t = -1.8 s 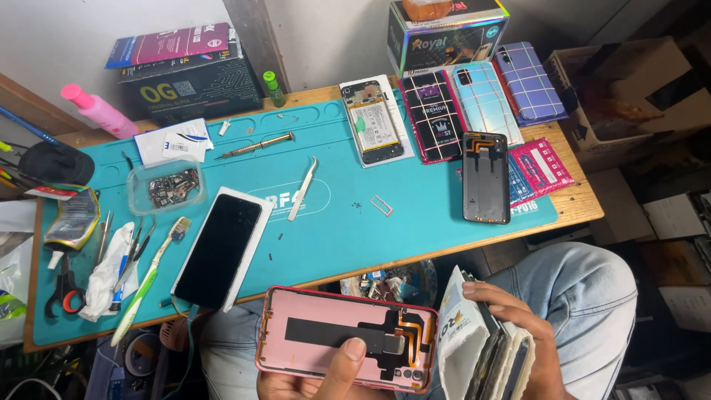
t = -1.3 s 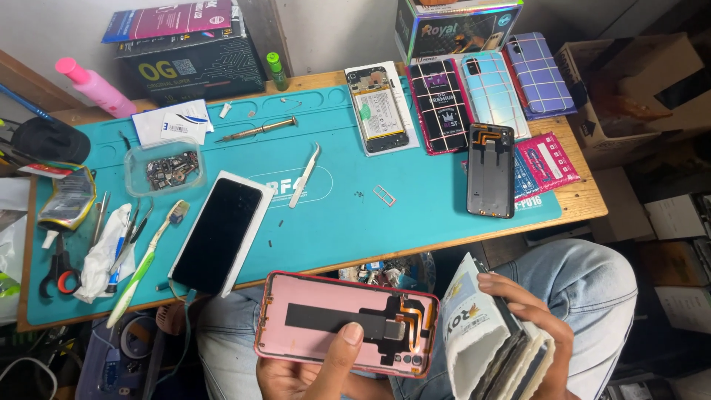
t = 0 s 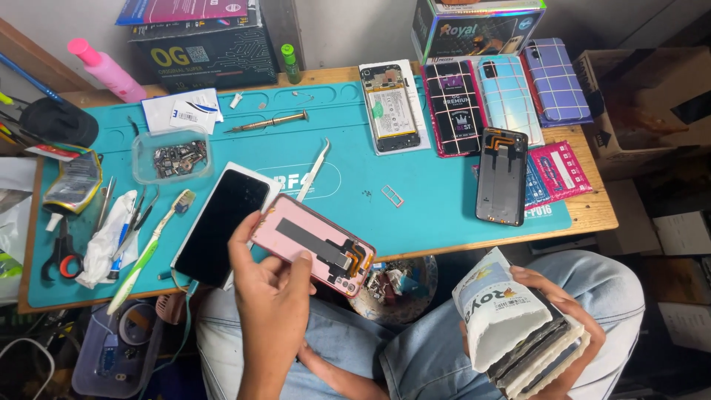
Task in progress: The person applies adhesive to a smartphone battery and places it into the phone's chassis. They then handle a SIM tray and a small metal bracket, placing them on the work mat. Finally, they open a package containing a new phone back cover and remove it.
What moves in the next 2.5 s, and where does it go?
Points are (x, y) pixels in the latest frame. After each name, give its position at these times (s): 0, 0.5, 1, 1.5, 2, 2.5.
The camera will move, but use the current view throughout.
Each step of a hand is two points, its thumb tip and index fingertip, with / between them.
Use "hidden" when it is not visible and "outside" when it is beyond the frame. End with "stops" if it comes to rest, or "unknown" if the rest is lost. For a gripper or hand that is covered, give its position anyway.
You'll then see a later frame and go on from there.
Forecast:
red phone back cover with pink inside: (312, 243) (347, 237) stops
white Royal padded pouch: (498, 309) (505, 323) (493, 326) (464, 318) (416, 293) (410, 299)
stack of packaged phone parts: (542, 353) (559, 366) (543, 371) (497, 372) (649, 323) (621, 281)
left hand: (304, 255)/(264, 217) (334, 239)/(300, 191) (415, 322)/(422, 312) (468, 339)/(444, 312) (369, 314)/(399, 301) (406, 359)/(409, 319)
right hand: (459, 338)/(556, 298) (476, 358)/(565, 318) (529, 357)/(541, 316) (522, 370)/(510, 320) (578, 342)/(680, 290) (563, 299)/(658, 250)

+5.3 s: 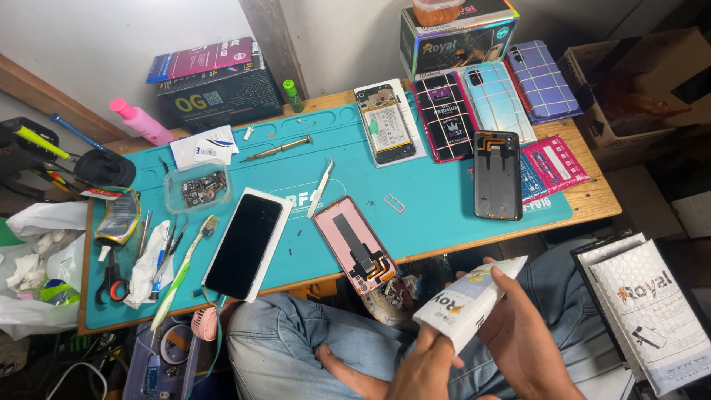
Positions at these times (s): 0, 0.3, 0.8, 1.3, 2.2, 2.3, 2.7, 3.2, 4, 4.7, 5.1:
white Royal padded pouch: (469, 300) (479, 292) (484, 309) (480, 336) (487, 332) (488, 334) (471, 319) (469, 330) (499, 293) stops
small thin silver bracket strip: hidden hidden (348, 246) (348, 246) (348, 246) (348, 246) (348, 246) (348, 246) (347, 244) (314, 240) (314, 240)
left hand: (450, 369)/(462, 321) (409, 352)/(372, 277) (408, 343)/(397, 291) (450, 343)/(463, 306) (462, 347)/(473, 323) (457, 348)/(474, 326) (458, 330)/(459, 312) (470, 340)/(468, 326) (342, 261)/(336, 267) (369, 272)/(366, 293) (353, 278)/(355, 272)
right hand: (498, 269)/(484, 263) (520, 260)/(488, 269) (511, 268)/(468, 282) (498, 281)/(442, 284) (509, 281)/(458, 305) (511, 283)/(458, 308) (529, 288)/(455, 295) (460, 357)/(507, 282) (464, 344)/(512, 274) (462, 340)/(506, 271) (462, 341)/(505, 270)

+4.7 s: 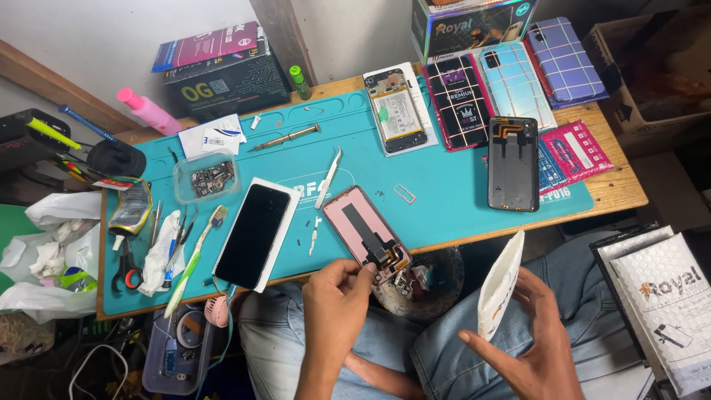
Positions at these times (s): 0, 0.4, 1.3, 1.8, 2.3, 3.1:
red phone back cover with pink inside: (367, 234) (362, 232) (353, 279) (353, 271) (452, 287) (438, 361)
white Royal padded pouch: (501, 284) (502, 284) (479, 289) (444, 305) (453, 305) (452, 383)
left hand: (371, 265)/(368, 287) (353, 272)/(357, 266) (332, 291)/(285, 272) (332, 293)/(272, 265) (388, 324)/(395, 295) (411, 354)/(417, 355)
right hand: (465, 336)/(513, 266) (464, 337)/(512, 266) (464, 332)/(509, 265) (444, 343)/(473, 282) (438, 347)/(450, 278) outside/(470, 368)

